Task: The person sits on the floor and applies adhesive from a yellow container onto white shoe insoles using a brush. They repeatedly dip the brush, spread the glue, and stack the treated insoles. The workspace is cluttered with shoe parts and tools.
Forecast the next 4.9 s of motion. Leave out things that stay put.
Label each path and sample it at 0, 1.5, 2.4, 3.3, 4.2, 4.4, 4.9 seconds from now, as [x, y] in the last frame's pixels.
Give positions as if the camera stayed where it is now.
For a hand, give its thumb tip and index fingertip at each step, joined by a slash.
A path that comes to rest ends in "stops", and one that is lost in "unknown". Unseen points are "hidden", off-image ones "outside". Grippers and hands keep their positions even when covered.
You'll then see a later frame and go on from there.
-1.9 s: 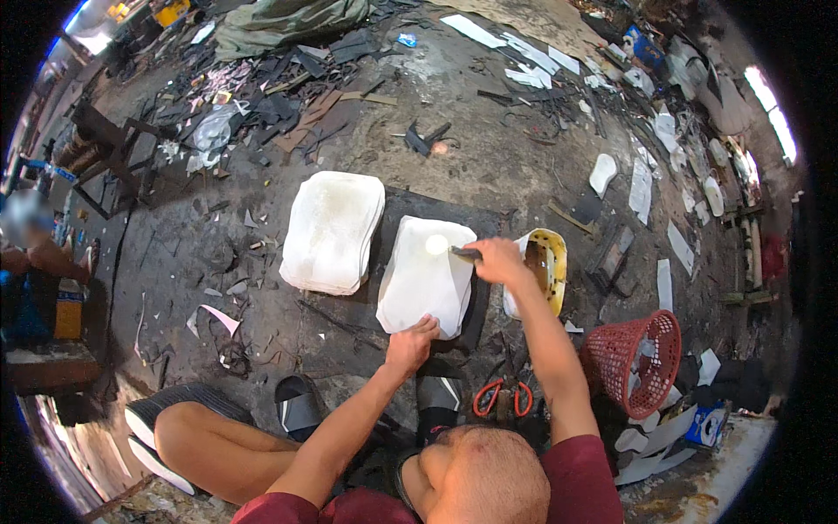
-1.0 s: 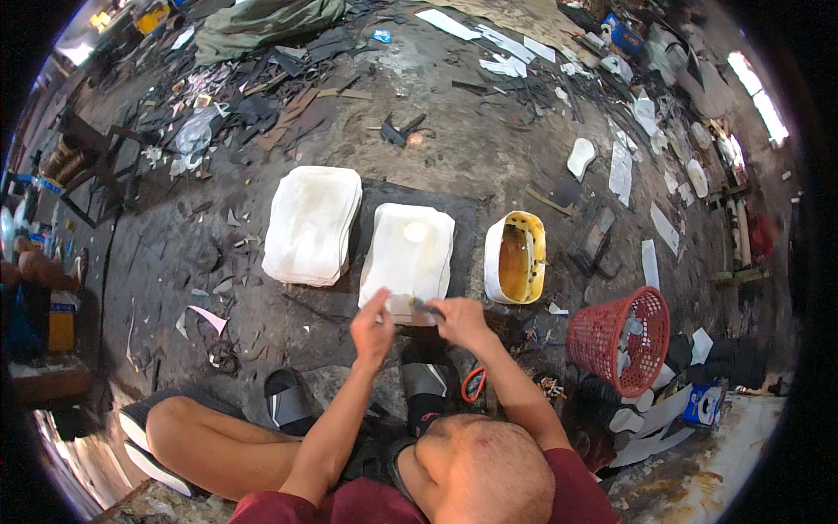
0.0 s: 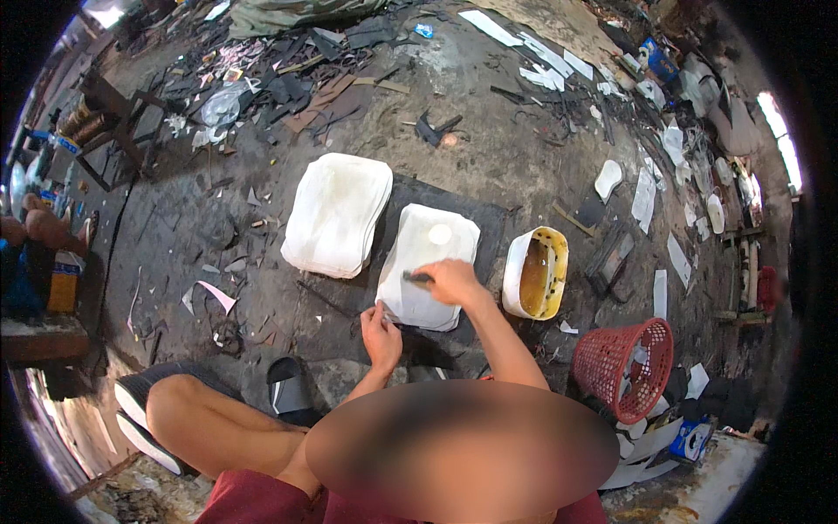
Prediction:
dark flat glue spreader: [418, 276] [527, 289] [569, 325] [443, 232] [397, 273] [385, 302] [427, 252]
white insole sheet: [428, 266] [341, 212] stops
left hand: [384, 321]/[380, 301] [308, 245]/[296, 239] [395, 322]/[396, 289] [410, 333]/[420, 315] [423, 336]/[433, 315] [440, 367]/[450, 351] [433, 331]/[444, 317]
right hand: [432, 286]/[418, 276] [520, 298]/[536, 283] [576, 326]/[583, 305] [441, 236]/[451, 223] [407, 279]/[396, 268] [395, 317]/[379, 307] [443, 254]/[427, 245]

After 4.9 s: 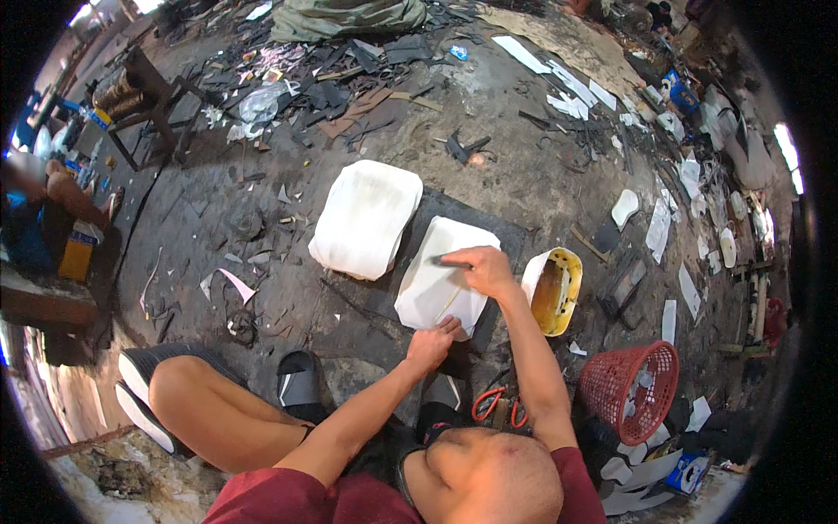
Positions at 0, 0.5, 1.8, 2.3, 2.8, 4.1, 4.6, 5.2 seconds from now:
dark flat glue spreader: [449, 262] [436, 240] [466, 339] [469, 223] [433, 313] [551, 297] [540, 292] [463, 251]
white insole sheet: [445, 276] [445, 276] [445, 276] [445, 276] [445, 276] [441, 226] [366, 217] [366, 217]
left hand: [447, 340]/[459, 328] [433, 348]/[447, 339] [427, 332]/[438, 314] [441, 362]/[448, 319] [398, 324]/[392, 306] [409, 229]/[410, 215] [348, 285]/[329, 274] [425, 335]/[437, 318]
right hand: [464, 266]/[450, 255] [460, 241]/[443, 238] [475, 342]/[473, 326] [474, 236]/[462, 222] [445, 324]/[433, 312] [542, 301]/[556, 286] [534, 296]/[549, 281] [458, 263]/[453, 243]

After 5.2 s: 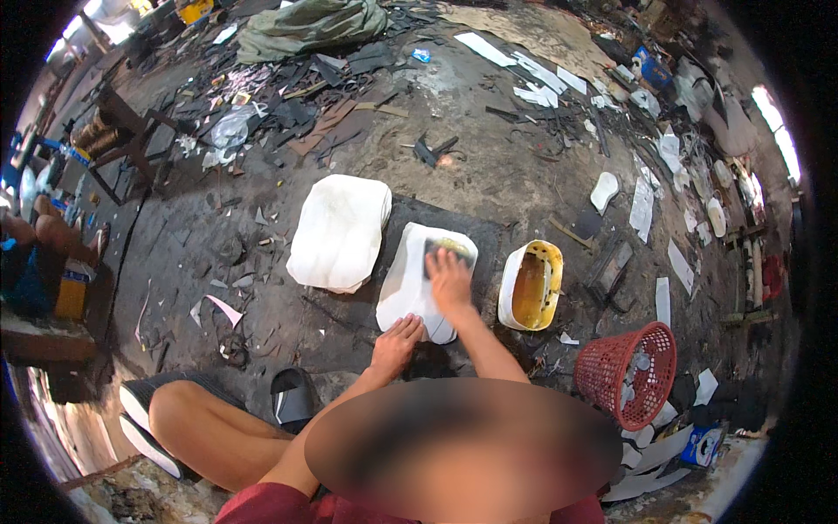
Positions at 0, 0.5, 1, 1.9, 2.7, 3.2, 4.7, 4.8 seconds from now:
dark flat glue spreader: [439, 254] [440, 256] [451, 238] [415, 336] [522, 285] [514, 279] [433, 228] [425, 225]
white insole sheet: [424, 283] [424, 283] [424, 283] [424, 283] [440, 273] [336, 233] stops
left hand: [411, 341]/[421, 324] [412, 340]/[422, 324] [418, 336]/[429, 315] [371, 324]/[371, 309] [419, 259]/[415, 254] [348, 270]/[350, 262] [401, 347]/[413, 329] [401, 346]/[413, 329]
right hand: [435, 267]/[428, 248] [455, 269]/[442, 252] [457, 248]/[448, 232] [435, 340]/[425, 324] [519, 293]/[528, 281] [510, 288]/[521, 276] [432, 239]/[438, 222] [426, 234]/[430, 216]

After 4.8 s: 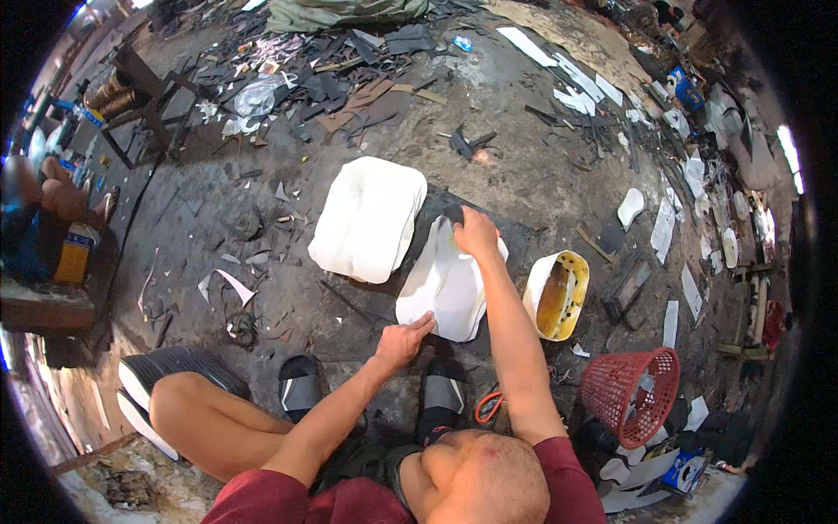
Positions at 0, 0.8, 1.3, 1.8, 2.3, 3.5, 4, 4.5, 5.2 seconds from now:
dark flat glue spreader: [456, 215] [417, 275] [430, 248] [391, 323] [466, 246] [477, 275] [486, 251] [467, 229] [427, 334]
left hand: [417, 336]/[431, 320] [435, 330]/[439, 313] [437, 334]/[442, 313] [460, 361]/[463, 352] [444, 331]/[448, 318] [445, 331]/[452, 312] [438, 339]/[448, 314] [433, 335]/[436, 309] [391, 320]/[394, 303]
right hand: [456, 225]/[462, 206] [437, 280]/[412, 272] [442, 261]/[437, 249] [406, 332]/[400, 316] [481, 252]/[463, 241] [485, 282]/[481, 268] [491, 263]/[489, 249] [475, 239]/[467, 223] [439, 344]/[429, 329]

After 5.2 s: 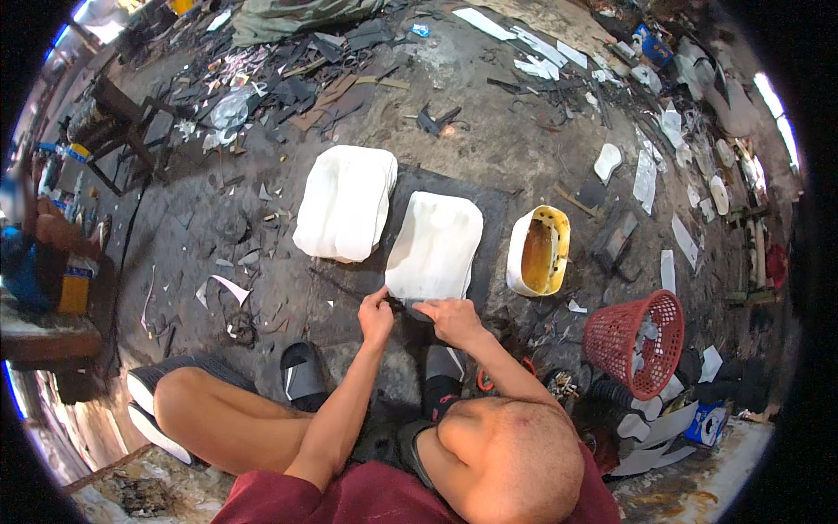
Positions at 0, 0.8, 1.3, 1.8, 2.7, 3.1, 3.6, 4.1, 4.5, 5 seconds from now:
dark flat glue spreader: [418, 310] [525, 252] [483, 205] [522, 239] [573, 301] [580, 191] [464, 204] [407, 224] [445, 201] [385, 306]
white insole sheet: [433, 249] [371, 176] [344, 201] stops
left hand: [383, 304]/[384, 287] [357, 208]/[350, 195] [397, 282]/[388, 261] [417, 307]/[407, 270] [411, 305]/[383, 262] [418, 307]/[427, 291] [418, 315]/[428, 295] [422, 314]/[430, 297] [425, 312]/[433, 290] [460, 342]/[467, 325]
right hand: [432, 319]/[419, 305] [522, 260]/[529, 252] [482, 218]/[487, 195] [511, 246]/[519, 223] [582, 312]/[585, 295] [590, 206]/[593, 184] [463, 215]/[476, 195] [422, 230]/[404, 224] [453, 208]/[446, 192] [403, 317]/[386, 306]

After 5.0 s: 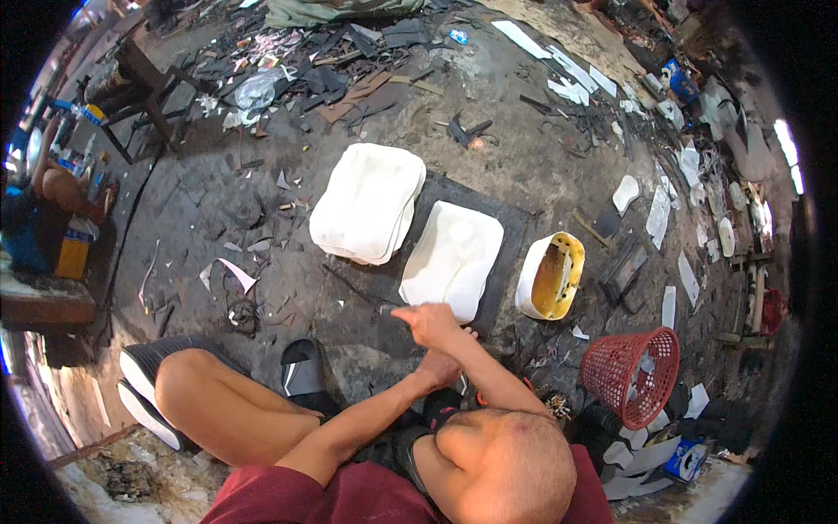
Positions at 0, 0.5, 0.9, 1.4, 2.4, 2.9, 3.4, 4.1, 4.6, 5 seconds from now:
dark flat glue spreader: [395, 312] [464, 225] [494, 235] [466, 247] [432, 313] [541, 260] [534, 270] [535, 262] [473, 230] [465, 246]
white insole sheet: [452, 259] [452, 259] [452, 259] [452, 259] [452, 259] [455, 256] [371, 199] stops
left hand: [465, 355]/[474, 339] [443, 331]/[458, 316] [441, 329]/[454, 317] [441, 316]/[455, 303] [388, 291]/[394, 276] [432, 283]/[410, 262] [342, 230]/[317, 215] [327, 237]/[303, 224] [437, 328]/[452, 311] [436, 326]/[455, 309]
right hand: [412, 324]/[397, 312] [475, 232]/[459, 220] [511, 244]/[497, 233] [474, 261]/[466, 244] [444, 324]/[430, 314] [535, 269]/[547, 251] [528, 278]/[541, 262] [527, 269]/[538, 253] [472, 240]/[463, 222] [479, 254]/[465, 240]

